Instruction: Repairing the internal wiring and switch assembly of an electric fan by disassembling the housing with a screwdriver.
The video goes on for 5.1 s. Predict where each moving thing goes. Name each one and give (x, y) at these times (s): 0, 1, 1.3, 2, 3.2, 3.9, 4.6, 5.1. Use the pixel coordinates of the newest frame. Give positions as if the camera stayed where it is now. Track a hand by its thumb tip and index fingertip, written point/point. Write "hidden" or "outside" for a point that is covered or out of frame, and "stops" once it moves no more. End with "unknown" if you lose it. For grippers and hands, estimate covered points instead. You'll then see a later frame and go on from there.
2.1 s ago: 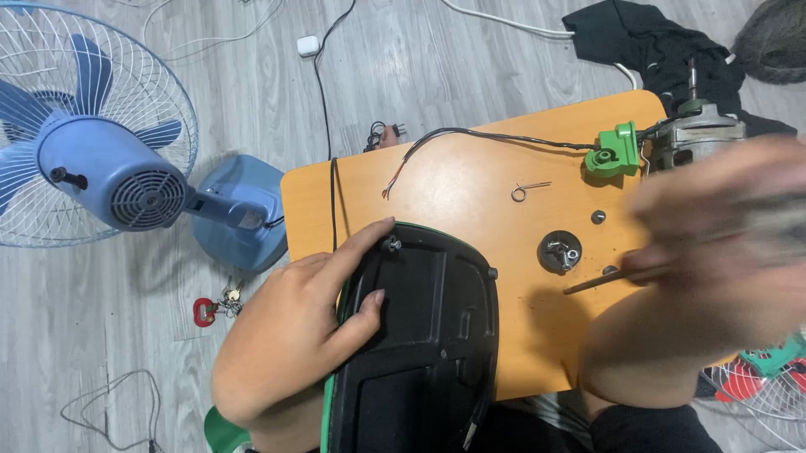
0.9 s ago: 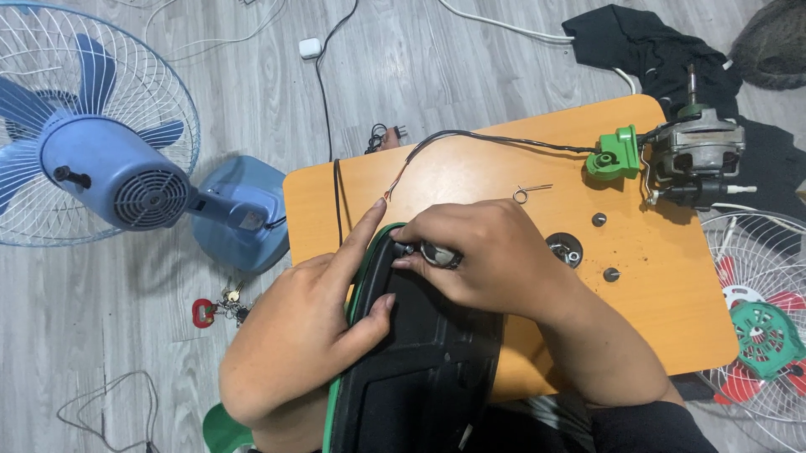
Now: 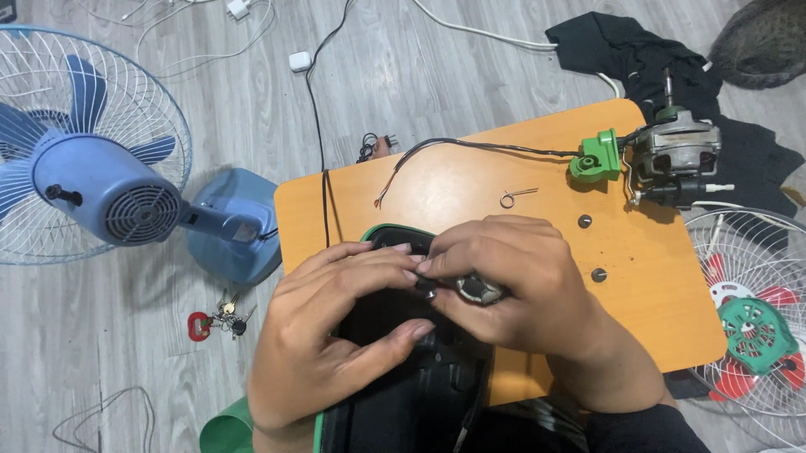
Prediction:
black fan base with green rim: (405, 359) (405, 359) (404, 367) (399, 360) (410, 345) (426, 337) (425, 338) (391, 359)
screwdriver with American flag handle: (477, 289) (478, 309) (480, 322) (479, 320) hidden (663, 286) (666, 264) (721, 380)
black rubber foot with screw: (426, 288) (401, 322) (403, 356) (398, 319) (424, 317) (627, 271) (617, 249) (617, 249)
black rubber foot with screw: hidden hidden hidden hidden (490, 265) (514, 273) (516, 272) (501, 289)
left hand: (426, 329)/(412, 285) (401, 327)/(389, 313) (398, 360)/(400, 339) (417, 323)/(406, 307) (428, 344)/(412, 312) (384, 274)/(364, 213) (386, 289)/(404, 199) (321, 373)/(335, 295)
right hand: (436, 294)/(441, 278) (418, 338)/(412, 306) (426, 368)/(419, 341) (427, 316)/(428, 304) (449, 332)/(448, 324) (633, 277)/(643, 272) (625, 254)/(638, 247) (660, 387)/(675, 329)

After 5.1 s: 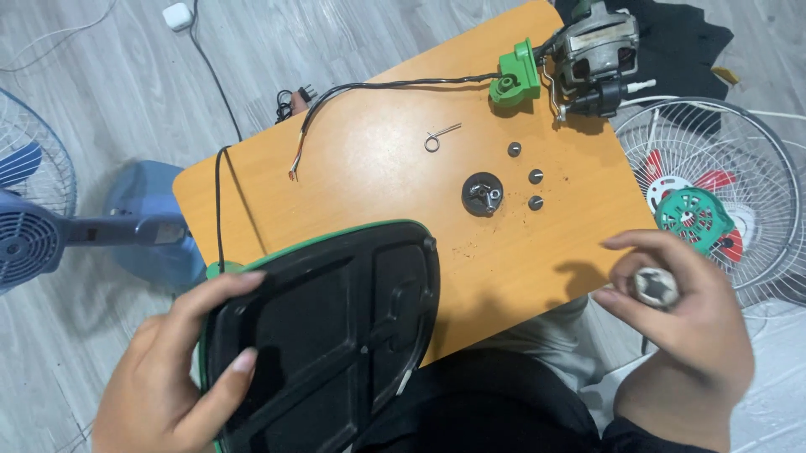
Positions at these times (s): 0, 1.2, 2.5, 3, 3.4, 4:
black fan base with green rim: (321, 340) (301, 323) (328, 325) (326, 327) (321, 328) (328, 338)
screwdriver with American flag handle: (655, 288) (609, 398) (554, 271) (549, 274) (550, 303) (562, 311)
black rubber foot with screw: (428, 243) (310, 229) (354, 234) (350, 243) (347, 243) (368, 253)
left hand: (245, 372)/(244, 288) (217, 424)/(154, 423) (287, 300)/(303, 286) (284, 307)/(302, 289) (278, 308)/(297, 292) (292, 300)/(314, 289)
right hand: (601, 306)/(610, 247) outside (645, 295)/(706, 276) (643, 301)/(702, 279) (607, 337)/(622, 307) (680, 391)/(666, 342)

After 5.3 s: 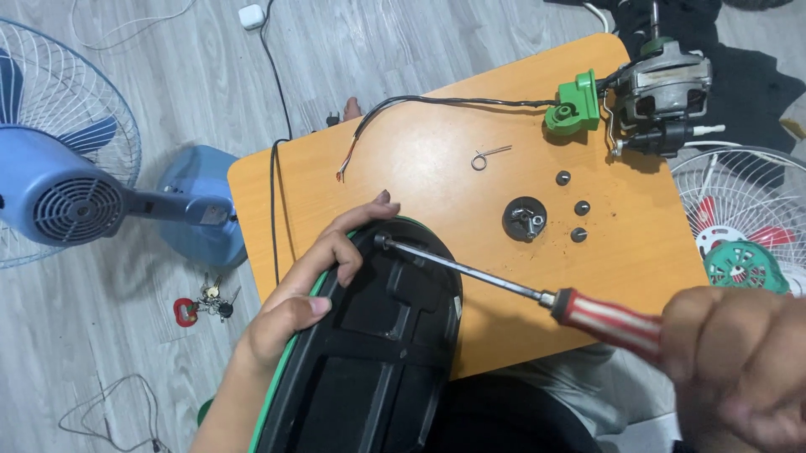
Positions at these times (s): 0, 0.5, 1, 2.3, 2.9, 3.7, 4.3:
black fan base with green rim: (368, 342) (349, 339) (335, 347) (336, 340) (353, 331) (356, 326) (343, 316)
screwdriver with American flag handle: (577, 310) (563, 264) (560, 280) (513, 238) (505, 201) (546, 210) (561, 196)
black rubber foot with screw: (382, 240) (360, 244) (357, 251) (331, 249) (326, 217) (353, 221) (341, 216)
left hand: (323, 313)/(344, 289) (292, 324)/(314, 300) (282, 328)/(307, 308) (279, 336)/(317, 222) (309, 293)/(345, 192) (316, 298)/(339, 195) (305, 304)/(301, 189)
right hand: (748, 418)/(754, 411) (620, 291)/(625, 254) (637, 324)/(623, 276) (620, 254)/(600, 206) (672, 285)/(660, 133) (683, 259)/(718, 172) (702, 232)/(699, 220)

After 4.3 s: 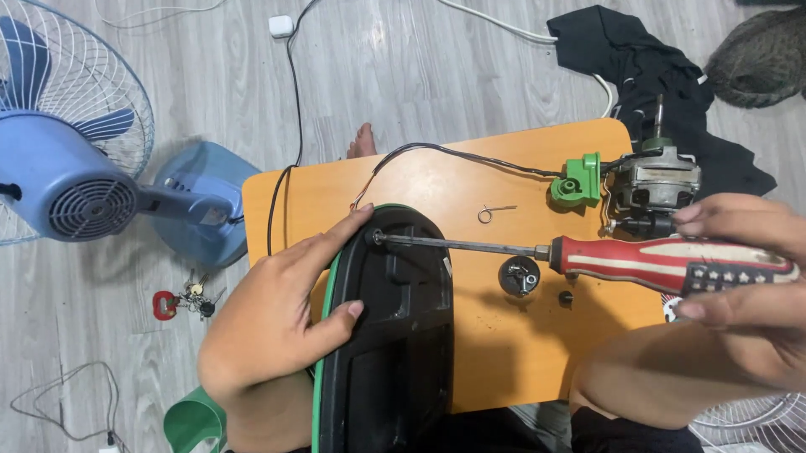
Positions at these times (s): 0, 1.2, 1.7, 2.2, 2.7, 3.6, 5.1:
black fan base with green rim: (384, 333) (377, 342) (377, 335) (391, 322) (393, 310) (397, 326) (398, 323)
screwdriver with American flag handle: (577, 257) (577, 240) (574, 211) (584, 192) (613, 229) (587, 204) (591, 200)
black rubber foot with screw: (375, 237) (374, 223) (372, 220) (390, 218) (431, 229) (391, 214) (387, 211)
left hand: (351, 317)/(362, 212) (347, 293)/(353, 193) (338, 293)/(352, 191) (342, 284)/(359, 186) (339, 284)/(350, 190) (353, 282)/(369, 185) (354, 286)/(372, 186)
right hand: (690, 310)/(692, 302) (805, 327)/(768, 278) (786, 216)/(701, 149) (697, 196)/(712, 192) outside (707, 177)/(766, 127) (698, 227)/(751, 213)

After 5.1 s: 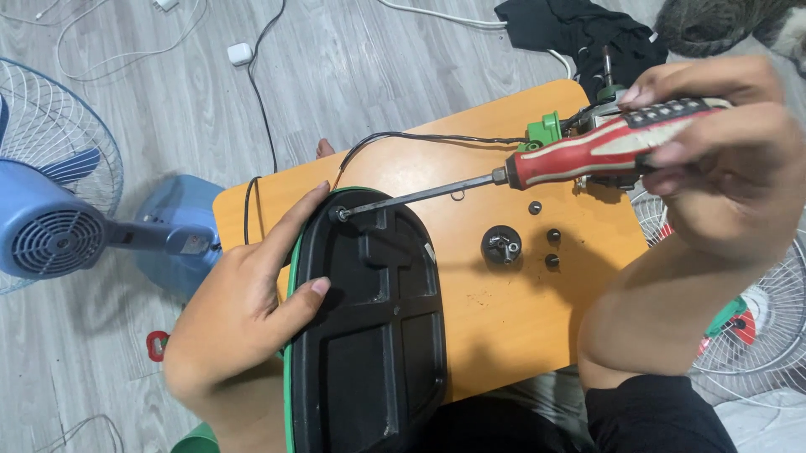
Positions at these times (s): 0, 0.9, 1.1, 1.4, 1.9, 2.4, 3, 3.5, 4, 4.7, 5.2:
screwdriver with American flag handle: (531, 167) (530, 165) (537, 179) (534, 151) (538, 206) (538, 181) (542, 179) (554, 202) (557, 179) (563, 204) (565, 161)
black rubber foot with screw: (340, 214) (341, 211) (341, 215) (342, 214) (339, 207) (341, 213) (348, 211) (363, 210) (361, 213) (362, 214) (368, 218)
left hand: (315, 291)/(320, 191) (317, 282)/(316, 188) (316, 290)/(317, 193) (318, 288)/(319, 189) (314, 281)/(314, 184) (315, 288)/(317, 189) (329, 285)/(334, 189) (329, 288)/(338, 192) (334, 282)/(337, 189) (337, 284)/(342, 192) (333, 295)/(340, 198)
right hand: (633, 173)/(673, 149) (680, 106)/(639, 108) (676, 164)/(683, 119) (683, 130)/(707, 87) (666, 202)/(711, 190) (651, 205)/(662, 151) outside/(670, 154) (667, 241)/(644, 169) (683, 181)/(728, 103) (716, 249)/outside (777, 103)/(676, 100)

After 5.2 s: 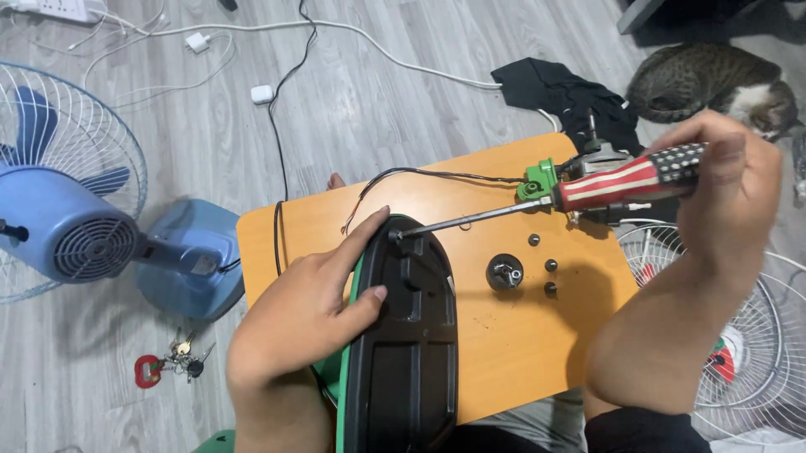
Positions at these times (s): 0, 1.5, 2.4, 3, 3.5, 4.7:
screwdriver with American flag handle: (570, 195) (581, 187) (596, 211) (598, 197) (576, 196) (576, 184)
black rubber foot with screw: (395, 235) (405, 239) (409, 243) (415, 240) (396, 235) (392, 229)
left hand: (370, 299)/(378, 214) (377, 301)/(388, 215) (381, 307)/(394, 217) (385, 301)/(397, 216) (371, 296)/(383, 212) (368, 290)/(384, 216)
right hand: (734, 156)/(656, 153) (737, 143)/(726, 126) (751, 187)/(744, 203) (766, 179)/(743, 144) (717, 150)/(670, 149) (683, 153)/(686, 112)

